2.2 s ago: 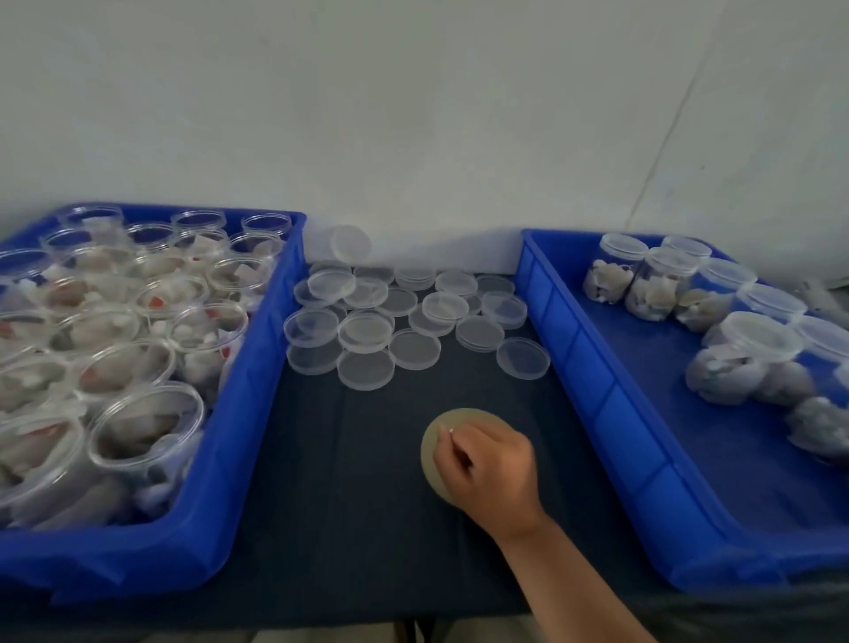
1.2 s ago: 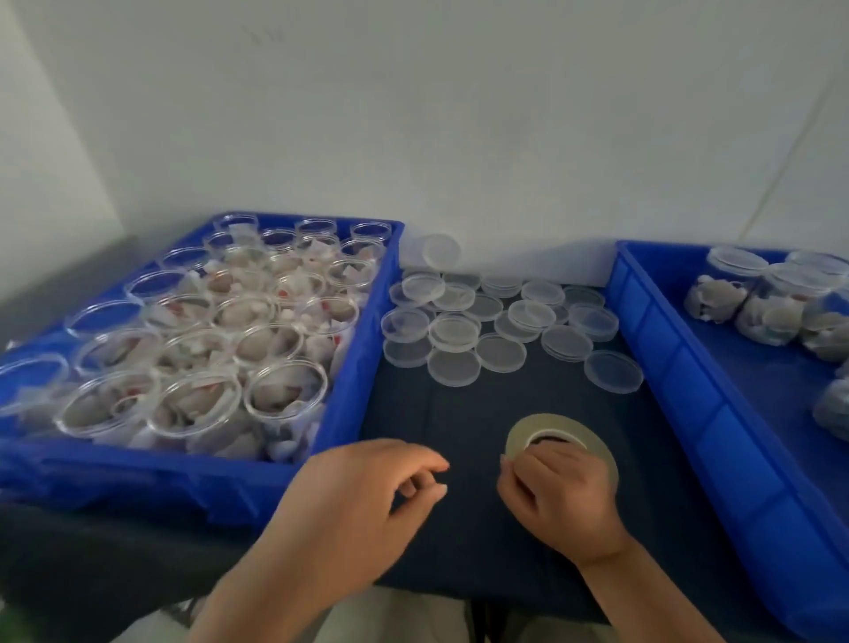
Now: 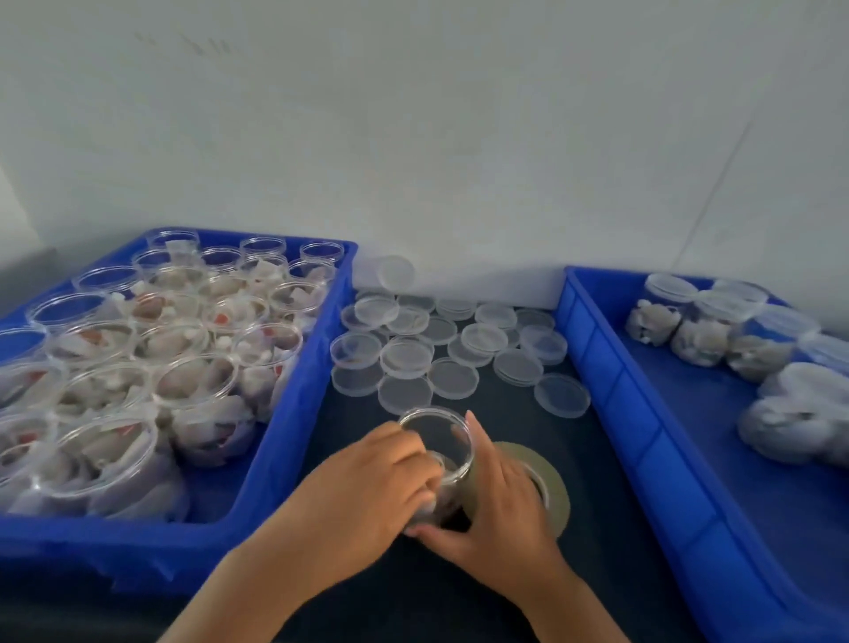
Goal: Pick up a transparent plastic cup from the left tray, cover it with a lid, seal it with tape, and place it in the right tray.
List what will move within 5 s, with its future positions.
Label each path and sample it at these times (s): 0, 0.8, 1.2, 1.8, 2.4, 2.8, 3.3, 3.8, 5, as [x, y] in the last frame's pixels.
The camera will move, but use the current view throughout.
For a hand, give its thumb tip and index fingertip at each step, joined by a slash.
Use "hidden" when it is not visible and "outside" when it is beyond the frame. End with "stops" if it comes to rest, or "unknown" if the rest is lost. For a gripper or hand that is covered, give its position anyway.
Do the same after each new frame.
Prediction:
transparent plastic cup with sachets: [435, 467] [435, 460] [436, 463] [453, 480] [440, 535] [429, 579] [433, 568] [422, 560] [431, 481]
round translucent lid: [406, 355] [412, 378] [381, 351] [451, 440] [447, 490] [443, 532] [428, 539] [424, 542] [432, 460]
left hand: [441, 498]/[442, 494] [427, 396]/[415, 398] [335, 319]/[343, 303] [488, 447]/[470, 391] [499, 454]/[449, 418] [483, 541]/[499, 523] [481, 575]/[471, 478] [488, 604]/[443, 467] [518, 560]/[506, 499]
right hand: [407, 525]/[463, 411] [397, 514]/[456, 409] [401, 523]/[464, 414] [406, 512]/[449, 426] [403, 508]/[420, 453] [396, 576]/[414, 485] [379, 607]/[434, 509] [370, 589]/[432, 503] [550, 573]/[518, 553]

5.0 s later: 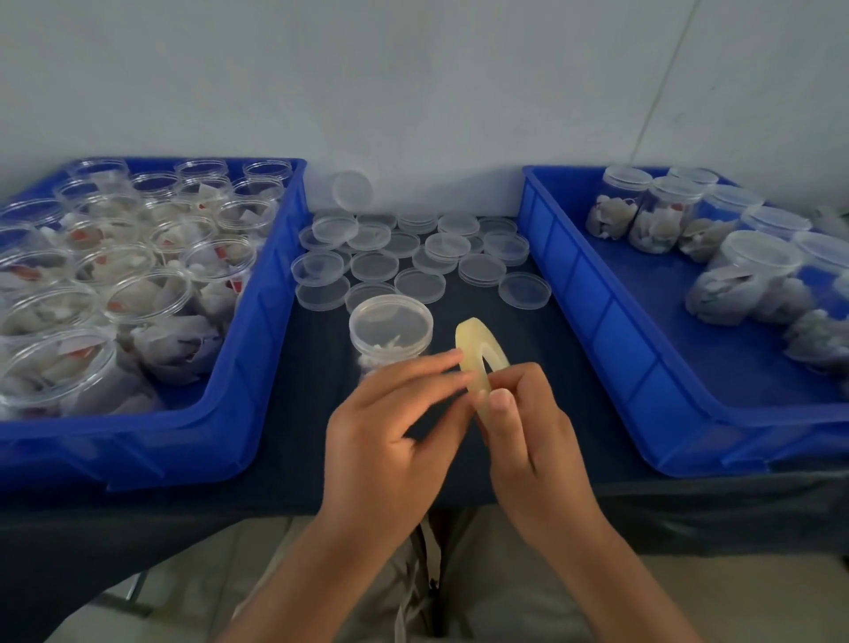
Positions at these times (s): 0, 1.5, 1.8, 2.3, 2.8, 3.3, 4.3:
transparent plastic cup with sachets: [391, 345] [391, 345] [391, 345] [397, 355] [397, 389] [381, 398] [391, 414]
round translucent lid: [390, 325] [390, 325] [390, 325] [398, 322] [399, 335] [386, 341] [389, 355]
yellowish tape roll: [486, 371] [460, 414] [466, 393] [474, 379] [492, 427] [481, 410] [458, 379]
left hand: [473, 396]/[460, 350] [430, 397]/[433, 394] [408, 388]/[413, 383] [422, 356]/[367, 300] [436, 362]/[389, 303] [396, 350]/[383, 311] [422, 354]/[376, 321]
right hand: [496, 390]/[475, 396] [453, 420]/[459, 351] [445, 422]/[414, 402] [458, 367]/[432, 379] [436, 353]/[419, 366] [444, 366]/[419, 378] [416, 368]/[416, 339]

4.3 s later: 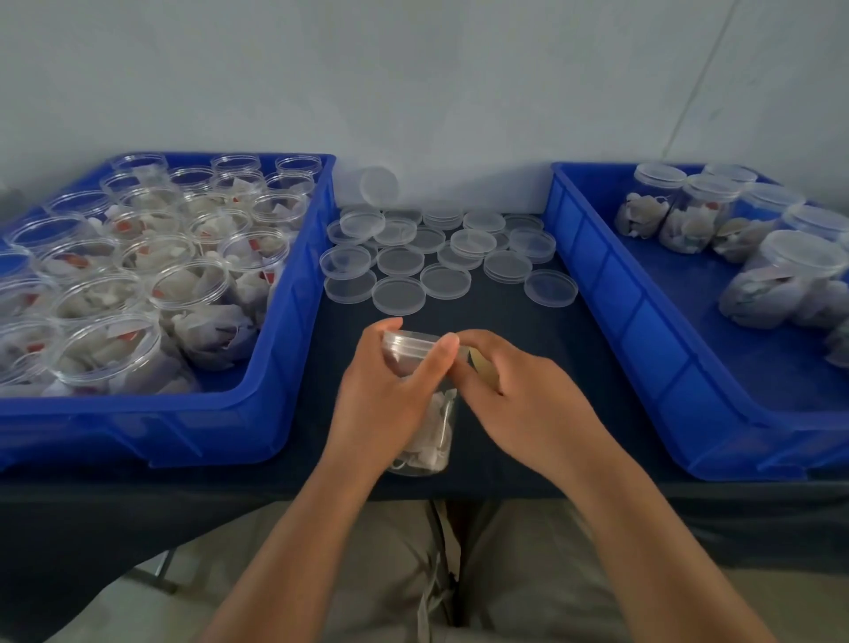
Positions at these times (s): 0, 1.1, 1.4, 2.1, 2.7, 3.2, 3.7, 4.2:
transparent plastic cup with sachets: [421, 404] [411, 405] [409, 396] [409, 409] [394, 397] [383, 466] [397, 412] [420, 438]
round translucent lid: [421, 346] [426, 347] [420, 344] [420, 349] [408, 344] [383, 386] [387, 326] [414, 361]
yellowish tape roll: [486, 374] [491, 367] [489, 380] [490, 368] [483, 386] [472, 386] [490, 363] [492, 387]
left hand: [454, 345]/[406, 313] [400, 317]/[435, 336] [471, 365]/[404, 307] [394, 318]/[432, 347] [444, 361]/[404, 307] [364, 388]/[405, 386] [381, 321]/[392, 302] [416, 356]/[414, 324]
right hand: [447, 360]/[446, 332] [459, 355]/[435, 325] [452, 368]/[443, 330] [456, 365]/[439, 330] [445, 402]/[449, 334] [453, 374]/[431, 357] [456, 381]/[443, 335] [490, 344]/[448, 348]

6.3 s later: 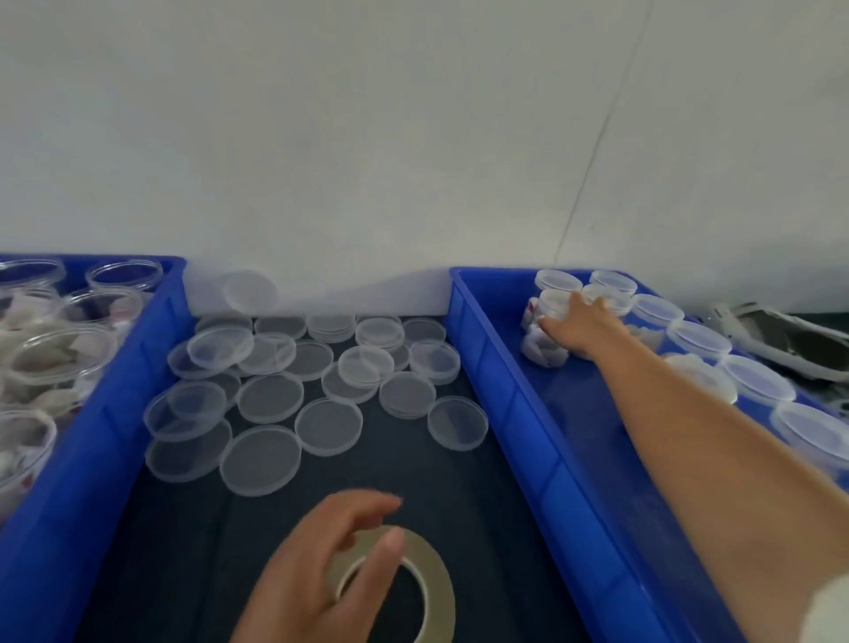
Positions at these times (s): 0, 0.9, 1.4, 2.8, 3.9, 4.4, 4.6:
transparent plastic cup with sachets: [548, 333] [559, 348] stops
round translucent lid: [560, 301] [571, 320] stops
transparent plastic cup with sachets: outside outside outside [262, 635] outside outside outside
round translucent lid: [260, 460] [260, 460] [260, 460] [263, 462] [269, 615] [260, 616] [270, 609]
left hand: [404, 508]/[407, 502] [389, 544]/[394, 563] outside [258, 466]/[244, 452] [305, 576]/[303, 560] [331, 574]/[292, 567] [326, 557]/[270, 599]
right hand: [546, 317]/[564, 312] [320, 562]/[298, 537] outside outside/[251, 599] outside/[266, 611] outside outside/[270, 615]

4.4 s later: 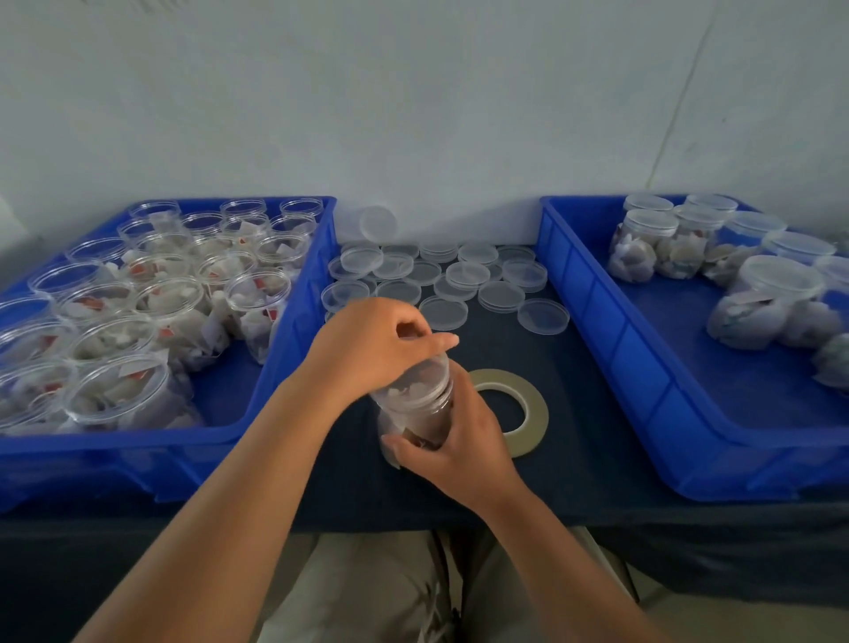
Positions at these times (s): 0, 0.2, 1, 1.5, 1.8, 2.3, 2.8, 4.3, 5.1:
yellowish tape roll: [497, 412] [497, 412] [497, 412] [497, 412] [497, 412] [497, 412] [497, 412] [527, 389] [490, 420]
transparent plastic cup with sachets: [415, 416] [416, 416] [408, 458] [436, 414] [417, 456] [433, 405] [413, 407] [395, 391] [395, 391]
round translucent lid: [411, 379] [417, 379] [426, 413] [426, 387] [417, 400] [424, 380] [407, 388] [395, 369] [395, 369]
left hand: [458, 334]/[433, 343] [454, 329]/[420, 361] [464, 419]/[466, 417] [491, 390]/[442, 346] [450, 421]/[463, 375] [480, 395]/[443, 330] [459, 421]/[429, 322] [479, 409]/[476, 381] [475, 424]/[473, 419]
right hand: [385, 436]/[420, 364] [386, 437]/[423, 359] [391, 461]/[398, 404] [393, 416]/[417, 373] [395, 454]/[410, 392] [379, 435]/[418, 359] [376, 447]/[406, 363] [471, 436]/[501, 427] [440, 458]/[488, 428]

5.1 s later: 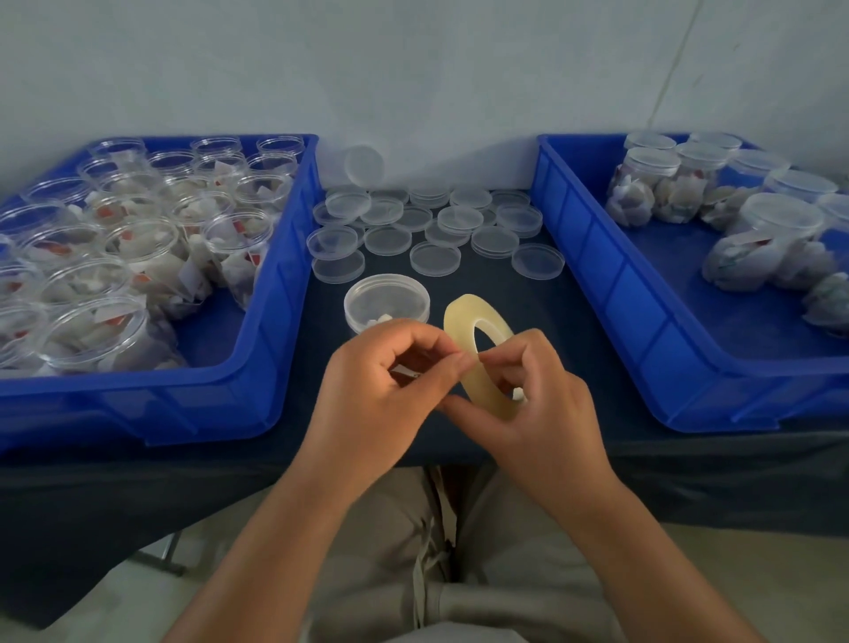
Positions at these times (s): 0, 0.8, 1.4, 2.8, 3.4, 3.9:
yellowish tape roll: [486, 358] [481, 366] [483, 370] [467, 336] [480, 339] [485, 331]
transparent plastic cup with sachets: [387, 322] [387, 322] [387, 322] [403, 342] [402, 355] [403, 353]
round translucent lid: [387, 302] [387, 302] [387, 302] [403, 296] [408, 303] [418, 305]
left hand: [472, 354]/[470, 351] [457, 361]/[461, 350] [459, 384]/[449, 345] [425, 319]/[374, 276] [405, 303]/[398, 264] [447, 327]/[417, 277]
right hand: [437, 390]/[484, 362] [422, 413]/[483, 372] [426, 430]/[469, 324] [442, 329]/[441, 354] [433, 319]/[439, 353] [435, 317]/[450, 351]

